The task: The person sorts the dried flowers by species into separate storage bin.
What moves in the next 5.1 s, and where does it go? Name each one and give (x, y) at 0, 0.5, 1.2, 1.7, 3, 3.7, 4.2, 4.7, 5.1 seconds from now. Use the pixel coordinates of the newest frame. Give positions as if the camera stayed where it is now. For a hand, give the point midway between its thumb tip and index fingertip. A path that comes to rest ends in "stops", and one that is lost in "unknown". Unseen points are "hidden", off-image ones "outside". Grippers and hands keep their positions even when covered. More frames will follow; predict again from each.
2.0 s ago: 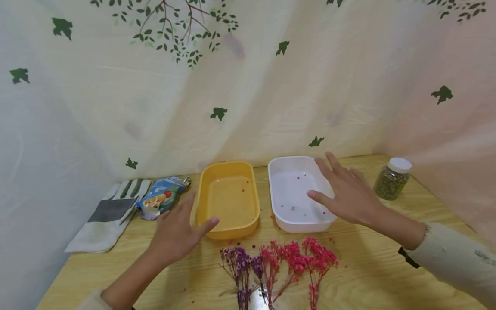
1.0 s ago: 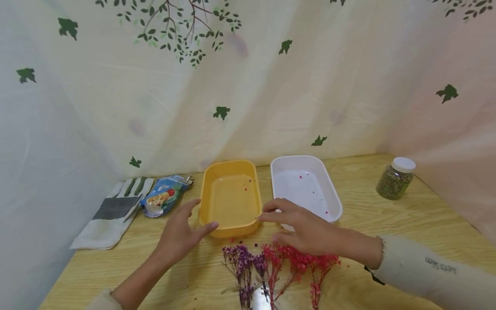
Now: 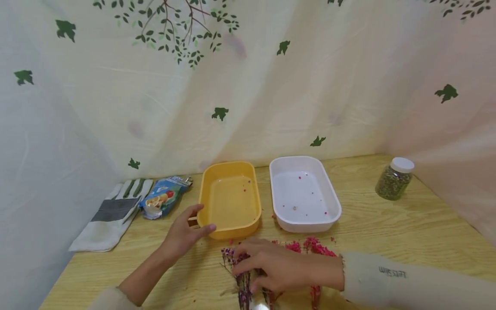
slender purple dried flower sprig: (246, 286) (245, 293) (229, 283) (226, 273) (223, 211) (228, 205) (231, 204) stops
right hand: (239, 282) (246, 288) (240, 269) (240, 253) (234, 200) (238, 196) (237, 193) (230, 197) (233, 222)

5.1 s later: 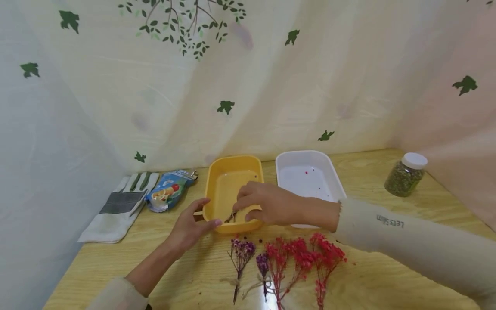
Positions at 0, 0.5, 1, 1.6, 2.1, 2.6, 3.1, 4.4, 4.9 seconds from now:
small dark purple dried flower sprig: (263, 269) (263, 269) (264, 282) (261, 283) (253, 283) (245, 269) (247, 251) (245, 205) (250, 211)
right hand: (239, 218) (256, 260) (260, 283) (260, 279) (254, 276) (246, 261) (245, 246) (243, 205) (243, 206)

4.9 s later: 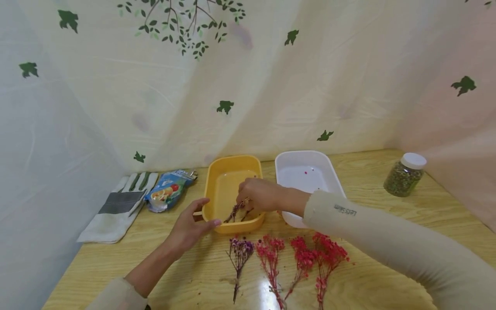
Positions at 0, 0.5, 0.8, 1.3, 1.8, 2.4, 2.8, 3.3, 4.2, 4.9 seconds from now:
bushy purple dried flower sprig: (239, 263) (239, 263) (239, 263) (239, 263) (239, 263) (238, 275) (238, 277) (235, 271) (237, 219) (236, 202)
right hand: (242, 206) (243, 210) (240, 232) (235, 262) (233, 274) (239, 270) (238, 272) (234, 262) (239, 217) (236, 198)

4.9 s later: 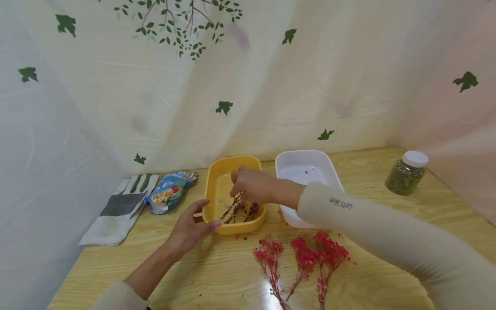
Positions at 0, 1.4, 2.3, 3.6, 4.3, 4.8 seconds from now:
bushy purple dried flower sprig: (235, 203) (244, 197) stops
left hand: (215, 210) (215, 209) (241, 223) (268, 260) (270, 264) (278, 269)
right hand: (236, 199) (251, 189) (298, 201) (341, 194) stops

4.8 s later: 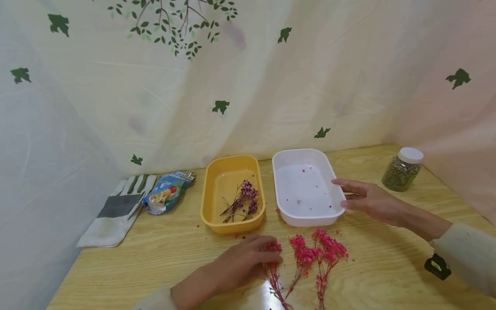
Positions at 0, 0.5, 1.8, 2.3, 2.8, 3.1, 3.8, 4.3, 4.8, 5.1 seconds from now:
pink dried flower sprig: (273, 266) (272, 267) (278, 213) (291, 196) (293, 187) (293, 193) stops
pink dried flower sprig: (302, 258) (302, 258) (302, 258) (302, 258) (302, 258) (302, 258) (302, 258) (302, 258) (298, 272) (297, 273)
left hand: (276, 266) (275, 265) (278, 214) (287, 190) (289, 181) (290, 180) (291, 204) (305, 249) (303, 266) (300, 267)

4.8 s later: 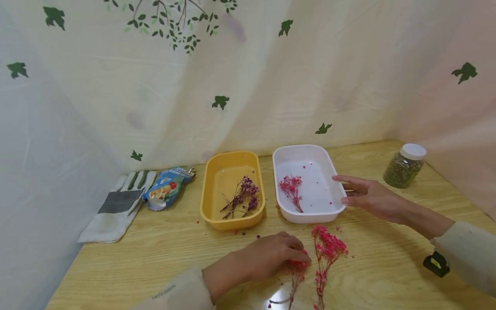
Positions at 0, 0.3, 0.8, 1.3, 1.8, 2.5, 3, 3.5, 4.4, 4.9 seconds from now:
pink dried flower sprig: (298, 271) (297, 271) (299, 265) (302, 243) (299, 221) (292, 181) (297, 184) (299, 189) (291, 183) (291, 183)
left hand: (303, 263) (300, 264) (301, 255) (303, 237) (298, 217) (293, 175) (295, 175) (301, 179) (335, 244) (332, 262)

